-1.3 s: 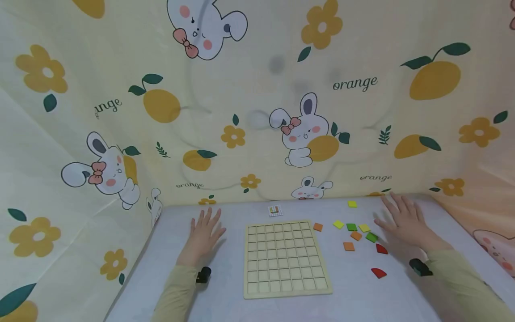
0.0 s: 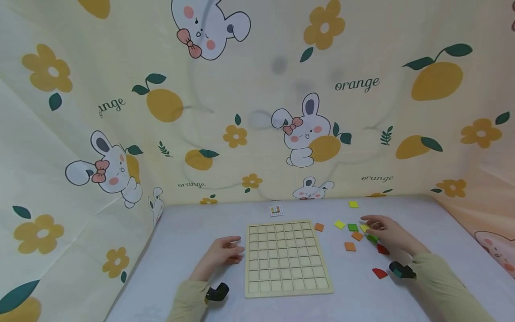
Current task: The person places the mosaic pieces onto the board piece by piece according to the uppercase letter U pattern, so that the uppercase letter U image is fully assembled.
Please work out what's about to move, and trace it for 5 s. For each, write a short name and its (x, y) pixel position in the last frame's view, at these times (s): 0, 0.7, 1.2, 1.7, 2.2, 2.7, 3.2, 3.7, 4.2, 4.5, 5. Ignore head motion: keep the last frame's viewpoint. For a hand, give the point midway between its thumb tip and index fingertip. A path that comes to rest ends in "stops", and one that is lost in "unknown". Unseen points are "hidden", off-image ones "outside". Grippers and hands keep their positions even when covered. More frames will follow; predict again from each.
yellow square tile: (365, 227) (365, 229) (363, 230) (361, 224) (316, 215) (275, 229) (262, 234) stops
right hand: (367, 226) (368, 230) (369, 231) (365, 225) (322, 216) (281, 229) (267, 234) (267, 234) (270, 233) (289, 225) (336, 217)

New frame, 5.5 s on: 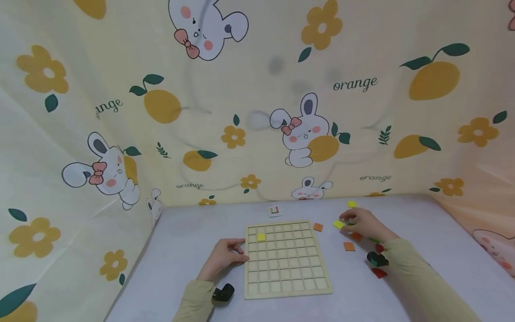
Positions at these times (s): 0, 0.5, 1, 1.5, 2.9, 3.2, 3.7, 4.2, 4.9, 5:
yellow square tile: (339, 224) (339, 224) (339, 225) (336, 221) (262, 243) stops
right hand: (344, 224) (343, 225) (343, 225) (341, 221) (268, 242) (267, 245) (267, 243) (294, 217) (348, 201) (350, 203)

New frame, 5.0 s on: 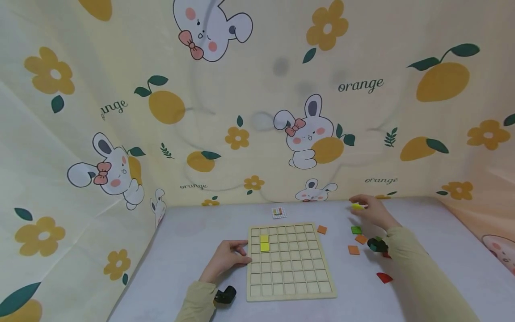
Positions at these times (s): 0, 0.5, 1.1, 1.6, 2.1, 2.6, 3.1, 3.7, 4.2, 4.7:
yellow square tile: (356, 207) (357, 207) (354, 214) (354, 216) (352, 217) (338, 215) (304, 231) (280, 247) (280, 254) (280, 254)
wooden grid board: (290, 260) (290, 260) (290, 260) (290, 260) (290, 260) (290, 260) (291, 260) (303, 260) stops
left hand: (255, 251) (255, 250) (255, 250) (255, 251) (254, 250) (254, 250) (256, 250) (268, 247) stops
right hand: (355, 205) (359, 210) (359, 214) (357, 217) (356, 217) (342, 214) (308, 231) (284, 247) (284, 252) (284, 253)

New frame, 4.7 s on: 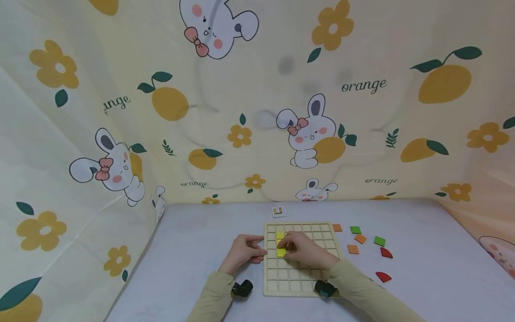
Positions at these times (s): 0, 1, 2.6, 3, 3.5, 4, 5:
red quarter-circle tile: (384, 277) (384, 277) (382, 274) (382, 274) (375, 269) (353, 254) (293, 257)
right hand: (284, 252) (342, 249) (384, 275) (383, 274) (377, 268) (355, 255) (295, 254)

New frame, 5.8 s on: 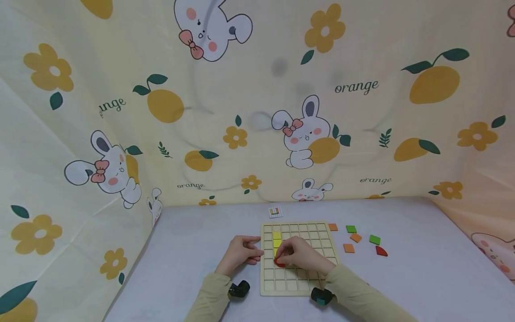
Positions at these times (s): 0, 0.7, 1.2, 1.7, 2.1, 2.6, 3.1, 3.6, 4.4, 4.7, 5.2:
green square tile: (375, 240) (375, 240) (375, 240) (375, 240) (375, 240) (375, 240) (374, 239) (374, 239) (373, 238) (362, 235) (325, 243)
right hand: (282, 259) (285, 259) (286, 261) (296, 256) (329, 238) (368, 233) (379, 239) (379, 241) (376, 240) (365, 236) (329, 244)

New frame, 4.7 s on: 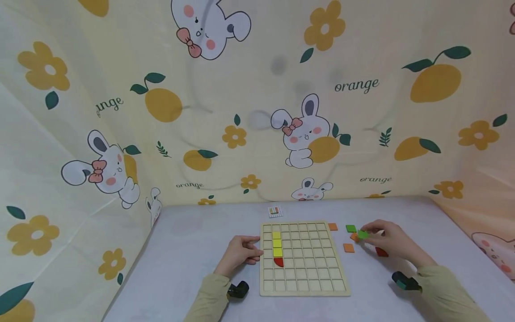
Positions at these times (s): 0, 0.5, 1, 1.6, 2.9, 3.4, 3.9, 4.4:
green square tile: (362, 234) (325, 243) (294, 258) (289, 262) stops
right hand: (365, 236) (329, 244) (298, 259) (292, 261) (323, 233) (345, 227) (350, 228) (353, 229)

